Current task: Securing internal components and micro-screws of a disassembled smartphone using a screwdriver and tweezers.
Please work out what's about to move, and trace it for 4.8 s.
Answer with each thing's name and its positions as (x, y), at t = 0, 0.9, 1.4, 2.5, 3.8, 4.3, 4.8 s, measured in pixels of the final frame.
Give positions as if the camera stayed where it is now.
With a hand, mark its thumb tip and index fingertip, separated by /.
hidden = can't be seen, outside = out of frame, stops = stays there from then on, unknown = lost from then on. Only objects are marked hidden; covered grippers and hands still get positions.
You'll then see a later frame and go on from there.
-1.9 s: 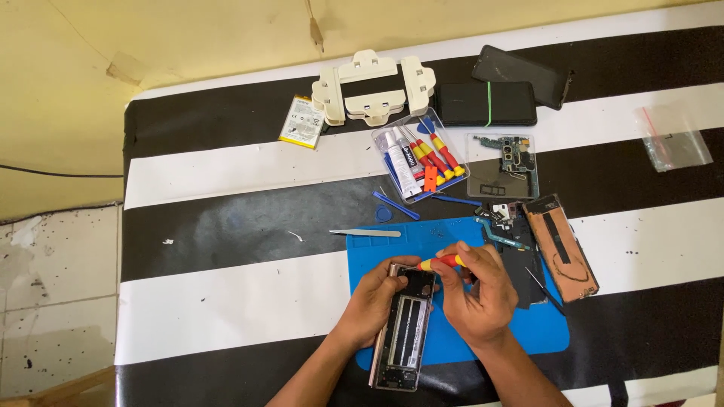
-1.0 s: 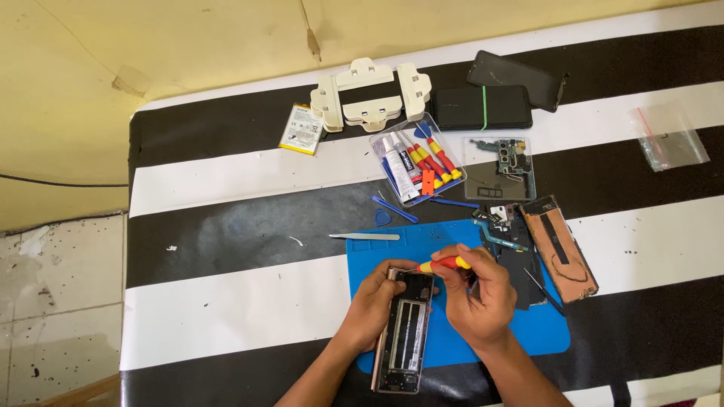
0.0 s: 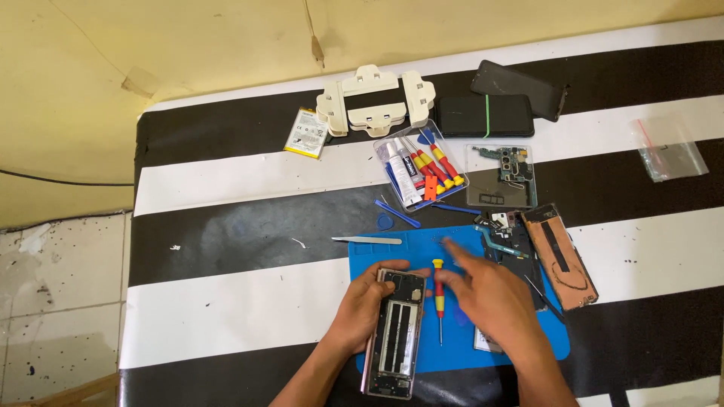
left hand: (393, 280)/(409, 266) (388, 285)/(406, 267) (389, 285)/(405, 266) (388, 288)/(405, 269) (391, 302)/(408, 273) stops
right hand: (440, 273)/(446, 239) (404, 280)/(402, 272) (402, 286)/(403, 273) (402, 286)/(401, 275) (400, 288)/(403, 283) stops

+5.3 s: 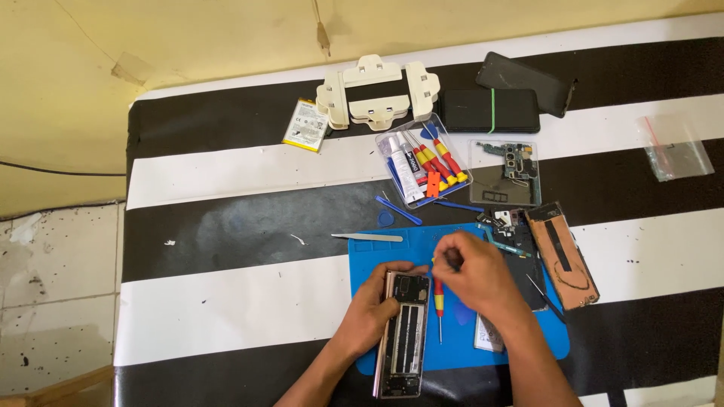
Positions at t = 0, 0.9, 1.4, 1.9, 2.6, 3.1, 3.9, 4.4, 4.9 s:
opened smartphone body: (402, 335) (400, 333) (396, 326) (392, 320) (393, 322) (391, 322) (385, 304) stops
metal tweezers: hidden hidden (452, 286) (446, 276) (451, 263) (459, 258) (445, 260) (423, 283) (423, 297)
left hand: (400, 301)/(412, 269) (398, 295)/(410, 263) (378, 291)/(399, 254) (368, 247)/(408, 250) (378, 290)/(405, 250) (380, 283)/(402, 248) (373, 271)/(385, 232) (384, 265)/(384, 254) (362, 248)/(383, 249)
right hand: (437, 263)/(437, 258) (452, 259)/(439, 230) (453, 297)/(447, 274) (444, 285)/(447, 271) (457, 269)/(465, 240) (455, 264)/(471, 233) (451, 270)/(456, 263) (413, 283)/(414, 274) (416, 291)/(410, 289)

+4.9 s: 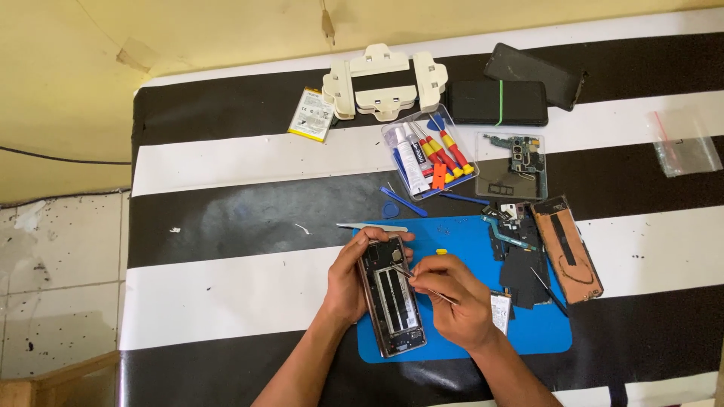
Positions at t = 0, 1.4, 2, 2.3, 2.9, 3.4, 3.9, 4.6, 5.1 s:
metal tweezers: (428, 287) (409, 316) (403, 295) (403, 316) (418, 297) (419, 281) (424, 270) stops
left hand: (368, 237)/(388, 239) (369, 233)/(388, 236) (369, 232)/(388, 237) (368, 232)/(387, 236) (376, 245)/(387, 237) (376, 249)/(386, 239) (378, 253)/(387, 238) stops
right hand: (421, 281)/(415, 278) (400, 320)/(397, 302) (411, 300)/(400, 286) (391, 317)/(391, 295) (404, 297)/(399, 281) (408, 285)/(400, 274) (410, 271)/(403, 266) stops

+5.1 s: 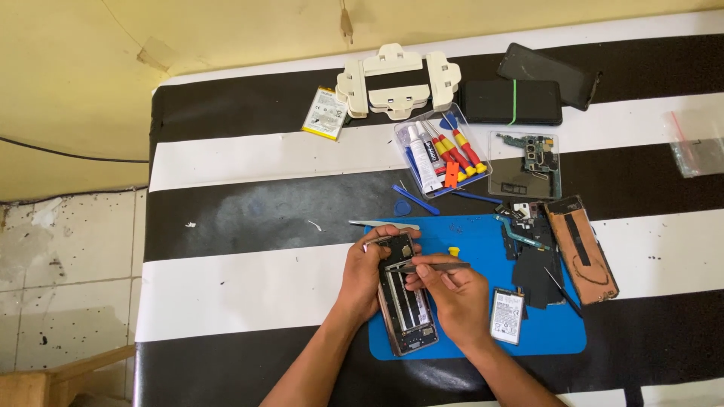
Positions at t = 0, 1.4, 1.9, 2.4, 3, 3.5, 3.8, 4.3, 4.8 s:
metal tweezers: (434, 267) (440, 267) (447, 266) (430, 284) (457, 279) (440, 245) (429, 248) (436, 248) (468, 250)
left hand: (387, 253)/(400, 236) (392, 253)/(404, 236) (393, 255)/(407, 237) (393, 257)/(406, 237) (393, 256)/(405, 238) (393, 257)/(407, 233) (393, 257)/(407, 234) (393, 256)/(411, 233) (371, 228)/(408, 235)
right hand: (419, 269)/(413, 261) (422, 268)/(415, 264) (430, 268)/(422, 263) (420, 293)/(418, 286) (437, 276)/(434, 268) (431, 248)/(424, 255) (419, 243)/(418, 254) (433, 244)/(423, 250) (454, 256)/(450, 249)

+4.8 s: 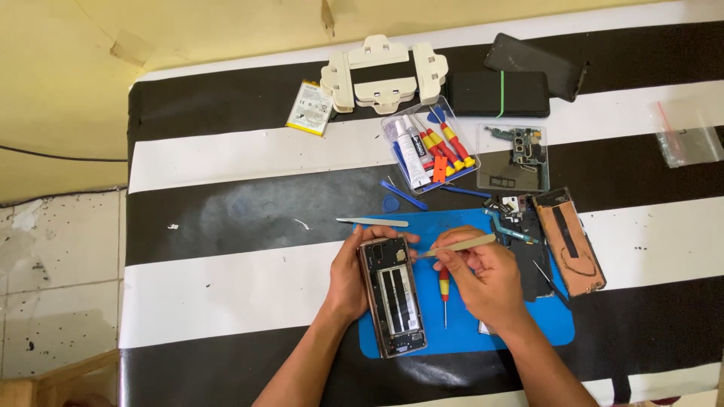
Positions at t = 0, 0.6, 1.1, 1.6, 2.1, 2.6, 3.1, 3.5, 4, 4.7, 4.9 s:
metal tweezers: (456, 246) (436, 256) (419, 263) stops
black-handled metal pry tool: (552, 286) (552, 286) (551, 281) (524, 290) (433, 269) (428, 280) (423, 292) (419, 284) (441, 263) stops
left hand: (359, 225)/(396, 231) (367, 226)/(396, 232) (371, 226)/(399, 232) (371, 226)/(397, 231) (388, 242)/(396, 232) (389, 244)/(398, 232) (376, 230)/(397, 233) (358, 220)/(398, 234) (362, 223)/(397, 233) (374, 228)/(399, 233) (374, 227)/(398, 233)
right hand: (442, 252)/(439, 245) (438, 276)/(443, 258) (548, 284)/(557, 267) (517, 305)/(511, 283) (421, 273)/(417, 266) (415, 281)/(412, 271) (410, 291)/(413, 280) (406, 284)/(405, 272) (433, 267)/(433, 259) (429, 273)/(429, 266) (426, 271)/(427, 266)

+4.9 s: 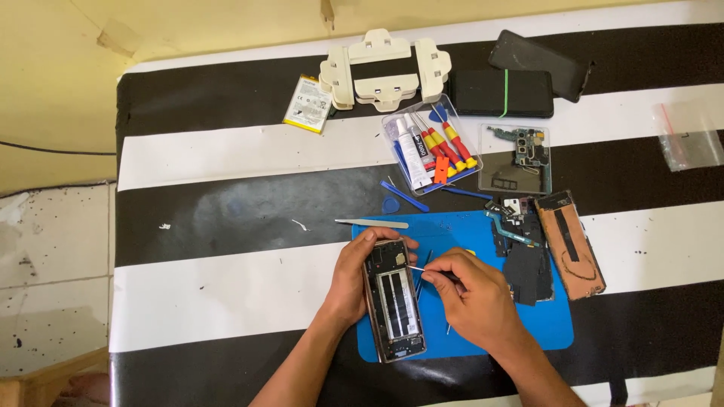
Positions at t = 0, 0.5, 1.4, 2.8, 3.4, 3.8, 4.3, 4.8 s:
black-handled metal pry tool: (442, 275) (436, 290) (429, 249) (433, 253) (403, 286) (404, 290) (435, 285) (427, 291)
left hand: (374, 231)/(398, 237) (378, 230)/(398, 236) (382, 230)/(405, 231) (354, 225)/(406, 233) (358, 224)/(403, 239) (370, 245)/(401, 243) (379, 236)/(403, 238) (376, 233)/(402, 240)
right hand: (427, 276)/(428, 270) (419, 289)/(426, 283) (431, 242)/(418, 254) (428, 255)/(421, 255) (390, 285)/(389, 273) (384, 286)/(392, 303) (419, 289)/(413, 277) (416, 288)/(413, 279)

